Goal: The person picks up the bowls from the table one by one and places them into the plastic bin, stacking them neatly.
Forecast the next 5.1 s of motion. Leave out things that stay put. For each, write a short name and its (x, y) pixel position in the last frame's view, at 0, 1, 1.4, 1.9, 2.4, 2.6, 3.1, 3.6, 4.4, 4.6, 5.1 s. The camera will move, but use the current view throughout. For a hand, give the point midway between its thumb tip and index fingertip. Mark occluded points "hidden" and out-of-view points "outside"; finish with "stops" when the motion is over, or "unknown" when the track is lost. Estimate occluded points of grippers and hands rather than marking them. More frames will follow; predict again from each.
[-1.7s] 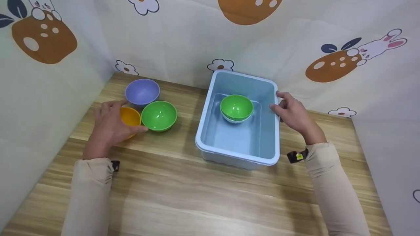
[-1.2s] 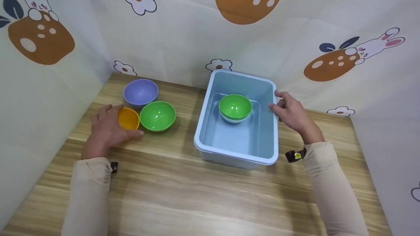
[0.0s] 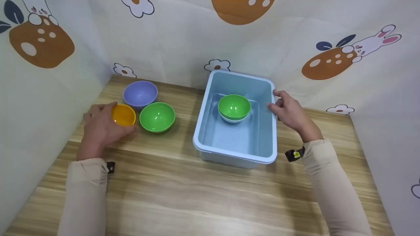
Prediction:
yellow bowl: (119, 118) (138, 98) (158, 91) (182, 83) (208, 77) (214, 77) (232, 74) (247, 75) (251, 86) (250, 87) (244, 91)
left hand: (124, 117) (146, 97) (166, 92) (189, 84) (214, 79) (221, 79) (236, 77) (252, 78) (255, 88) (253, 90) (248, 95)

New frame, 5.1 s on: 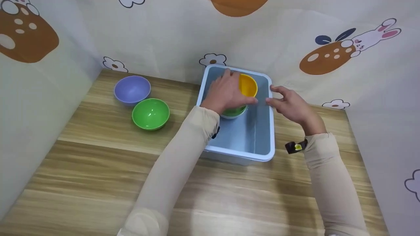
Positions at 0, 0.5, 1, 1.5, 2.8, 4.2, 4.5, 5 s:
yellow bowl: (241, 87) (239, 90) (234, 95) (232, 100) stops
left hand: (245, 91) (243, 94) (239, 99) (238, 103) (247, 87) (214, 61) (201, 64) (178, 78)

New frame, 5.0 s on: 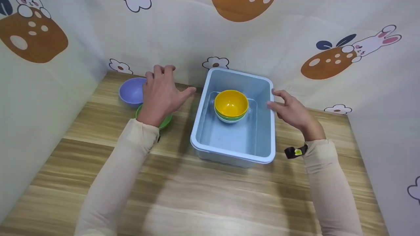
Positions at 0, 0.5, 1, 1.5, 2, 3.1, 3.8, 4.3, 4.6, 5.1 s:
green bowl: (156, 118) (156, 118) (156, 118) (157, 115) (163, 114) (161, 105) (162, 91) (175, 84) (179, 79) (190, 71)
left hand: (181, 80) (165, 94) (159, 107) (162, 111) (166, 113) (164, 105) (167, 91) (181, 83) (185, 79) (197, 72)

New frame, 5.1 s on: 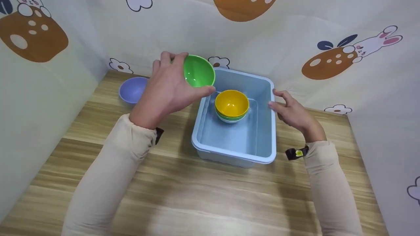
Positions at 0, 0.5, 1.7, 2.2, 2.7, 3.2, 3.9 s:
green bowl: (195, 73) (212, 70) (246, 76) (249, 78) (248, 82) (244, 85) (239, 91)
left hand: (198, 72) (214, 71) (247, 77) (250, 79) (249, 83) (246, 85) (243, 92)

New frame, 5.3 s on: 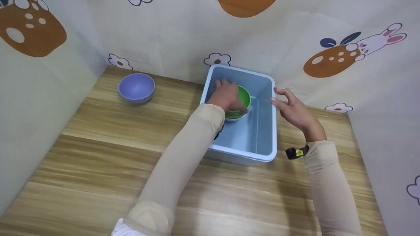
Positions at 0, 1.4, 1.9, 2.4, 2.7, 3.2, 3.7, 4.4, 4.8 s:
left hand: (239, 100) (247, 84) (254, 77) (230, 66) (210, 59) (180, 63) (162, 65) (144, 76) (142, 82)

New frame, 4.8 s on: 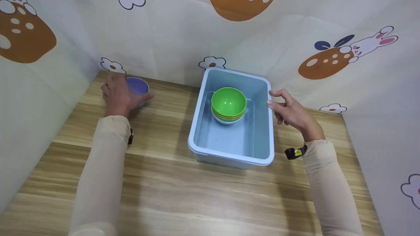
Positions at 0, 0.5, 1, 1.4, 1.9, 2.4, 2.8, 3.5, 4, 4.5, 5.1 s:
purple bowl: (133, 90) (134, 90) (133, 91) (133, 90) (143, 86) (157, 83) (169, 84) (206, 84) (228, 80) (243, 78) (249, 76)
left hand: (136, 86) (136, 90) (135, 91) (134, 88) (140, 84) (155, 78) (171, 77) (207, 78) (230, 77) (245, 76) (249, 75)

